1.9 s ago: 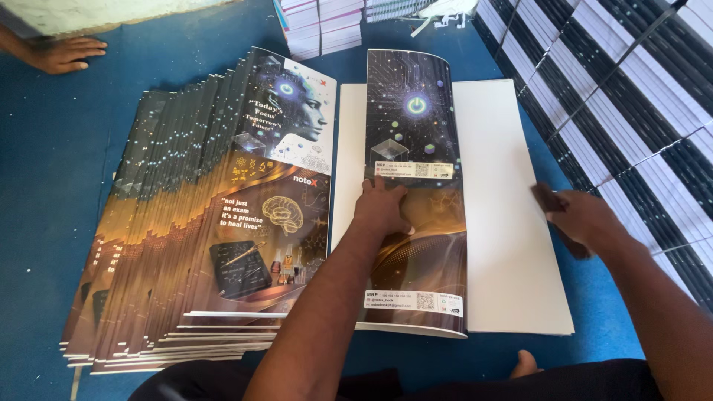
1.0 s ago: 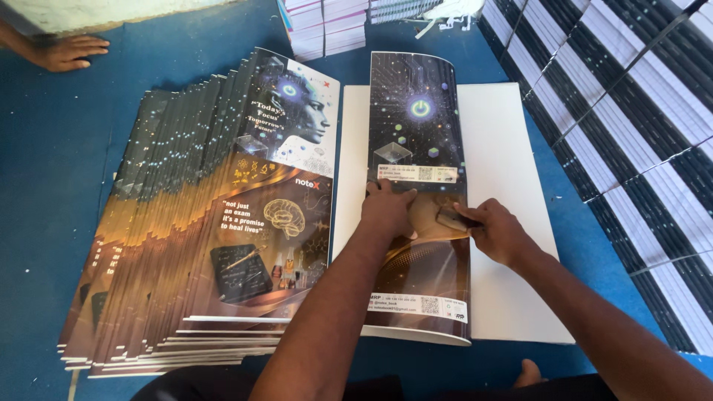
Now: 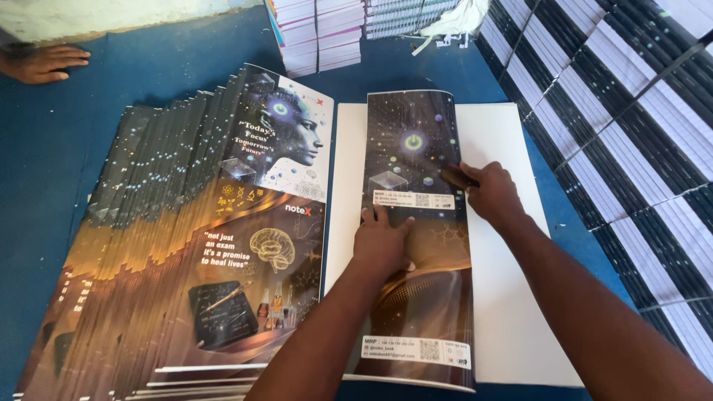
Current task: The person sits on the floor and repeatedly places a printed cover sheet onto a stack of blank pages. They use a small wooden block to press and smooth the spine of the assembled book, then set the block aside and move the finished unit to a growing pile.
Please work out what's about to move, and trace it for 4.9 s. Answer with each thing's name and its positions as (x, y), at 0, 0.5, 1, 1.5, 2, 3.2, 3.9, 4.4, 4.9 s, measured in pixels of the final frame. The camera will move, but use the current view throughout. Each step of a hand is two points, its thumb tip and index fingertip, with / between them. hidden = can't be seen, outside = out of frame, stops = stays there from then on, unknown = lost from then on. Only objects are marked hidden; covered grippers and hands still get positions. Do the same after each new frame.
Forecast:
small wooden block: (460, 179) (463, 146) (462, 123) (458, 115) (453, 145) (454, 225) (454, 261) (455, 297) (458, 332)
left hand: (409, 271)/(412, 217) (411, 269)/(412, 215) (412, 268)/(411, 213) (411, 265)/(409, 212) (411, 265)/(410, 212) (413, 259)/(411, 208) stops
right hand: (473, 190)/(462, 163) (471, 154)/(464, 133) (467, 135)/(467, 114) (453, 112)/(463, 108) (462, 151)/(455, 132) (466, 233)/(452, 211) (466, 262)/(454, 248) (469, 302)/(451, 284) (473, 335)/(459, 318)

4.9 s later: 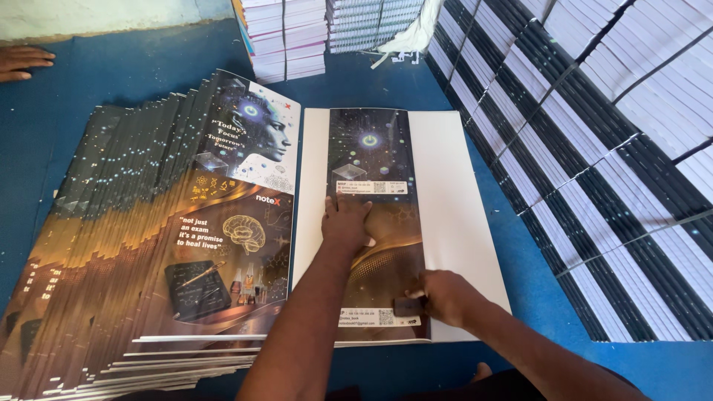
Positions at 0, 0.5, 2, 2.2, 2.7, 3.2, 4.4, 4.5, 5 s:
small wooden block: (412, 306) (414, 327) (519, 262) (521, 263) hidden hidden hidden hidden hidden
printed cover with blank pages: (374, 207) (375, 205) (373, 206) (375, 208) (369, 207) (337, 184) (237, 194) stops
left hand: (372, 246)/(370, 202) (372, 246)/(371, 201) (411, 246)/(394, 223) (434, 260)/(400, 212) (424, 245)/(406, 204) (359, 207)/(350, 176) (217, 206)/(212, 187) (212, 207)/(209, 193) (281, 221)/(284, 197)
right hand: (425, 308)/(413, 295) (415, 321)/(402, 319) (529, 259)/(535, 255) (514, 252)/(528, 254) (485, 247)/(496, 251) (474, 248)/(492, 248) (469, 249)/(492, 252) (471, 250)/(496, 247) (467, 254)/(494, 249)

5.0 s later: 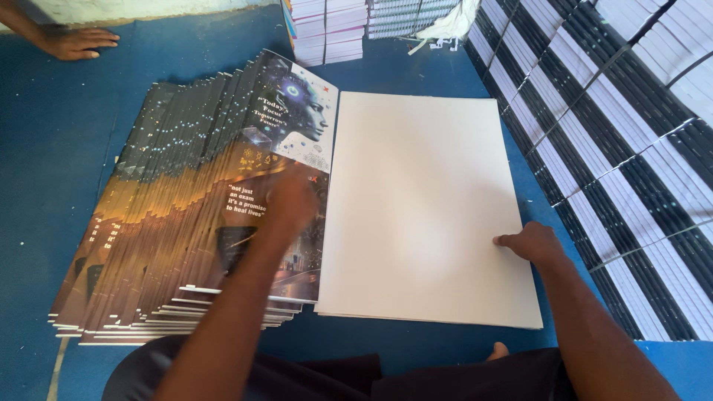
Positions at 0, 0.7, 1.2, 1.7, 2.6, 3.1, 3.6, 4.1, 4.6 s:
left hand: (314, 195)/(318, 173) (329, 221)/(323, 210) (337, 213)/(328, 212) (338, 210)/(329, 206) (344, 223)/(342, 219) (339, 218)/(338, 209) (337, 223)/(336, 211) (337, 221)/(336, 213) (335, 247)/(332, 253)
right hand: (496, 243)/(524, 240) (498, 243)/(524, 242) (497, 241)/(522, 243) (500, 236)/(523, 245) (502, 233)/(521, 241) (498, 231)/(516, 232) (499, 232)/(520, 230) (508, 234)/(513, 246) (516, 227)/(526, 229)

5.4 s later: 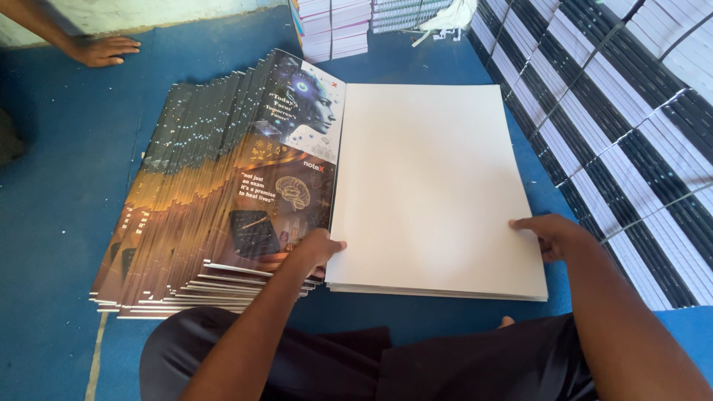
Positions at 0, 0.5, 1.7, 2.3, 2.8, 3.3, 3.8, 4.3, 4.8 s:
printed cover with blank pages: (429, 182) (430, 181) (429, 176) (433, 175) (440, 180) (443, 180) (438, 181) (440, 172) (434, 168)
left hand: (346, 245)/(339, 249) (347, 250)/(333, 248) (339, 238)/(342, 236) (341, 213)/(335, 205) (345, 215)/(338, 203) (360, 216)/(353, 207) (360, 212)/(356, 193) (364, 213)/(363, 203) (365, 213)/(365, 208)
right hand: (511, 223)/(520, 234) (506, 229)/(518, 235) (510, 231)/(527, 241) (526, 210)/(532, 198) (537, 190)/(539, 181) (523, 173)/(526, 179) (470, 172)/(487, 144) (440, 173)/(428, 155) (417, 191)/(440, 143)

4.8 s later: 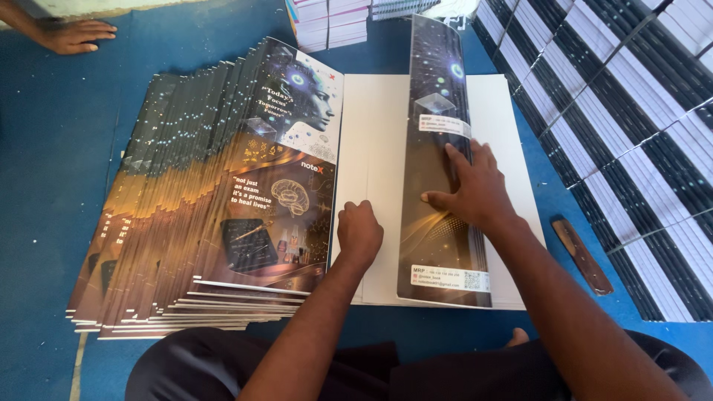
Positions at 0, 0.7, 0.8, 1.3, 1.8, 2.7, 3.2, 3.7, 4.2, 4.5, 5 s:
printed cover with blank pages: (443, 175) (431, 177) (428, 175) (423, 175) (421, 180) stops
left hand: (367, 221)/(367, 215) (394, 205)/(384, 210) (393, 206)/(384, 211) (388, 207)/(378, 209) (385, 209)/(368, 205) (379, 211)/(367, 203) (376, 212)/(363, 199) (371, 210)/(360, 198) (362, 205)/(360, 197) (367, 205)/(368, 191) (400, 216)/(394, 197)
right hand: (426, 200)/(451, 148) (407, 209)/(430, 156) (404, 208)/(428, 155) (437, 174)/(453, 145) (430, 180)/(448, 150) (426, 182)/(444, 153) stops

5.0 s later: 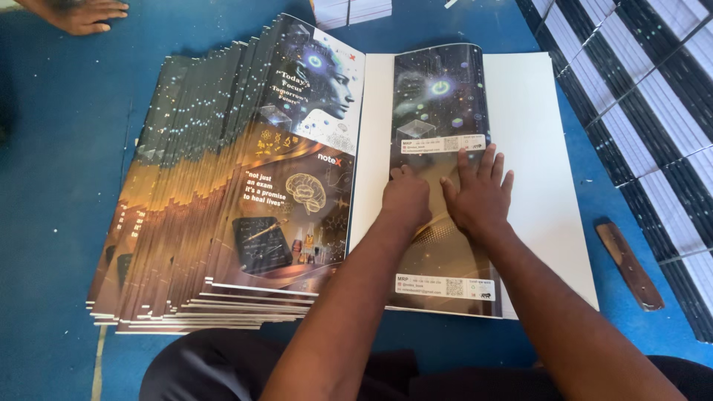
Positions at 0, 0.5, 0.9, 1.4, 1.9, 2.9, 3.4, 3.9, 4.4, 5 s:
small wooden block: (628, 264) (628, 264) (628, 264) (629, 264) (630, 264) (483, 192) (482, 178) (483, 133) (484, 93) (481, 59)
left hand: (422, 210)/(415, 189) (433, 209)/(416, 190) (433, 219)/(424, 175) (434, 222)/(433, 178) (431, 224)/(432, 176) (432, 221)/(438, 168) (430, 220)/(438, 169) (430, 220)/(437, 168) (430, 214)/(436, 170) (432, 220)/(434, 168)
right hand: (443, 181)/(464, 149) (445, 184)/(465, 155) (454, 174)/(465, 162) (566, 196)/(576, 180) (618, 252)/(628, 244) (498, 209)/(477, 178) (498, 192)/(481, 165) (496, 148)/(483, 122) (497, 108)/(486, 85) (488, 72)/(490, 60)

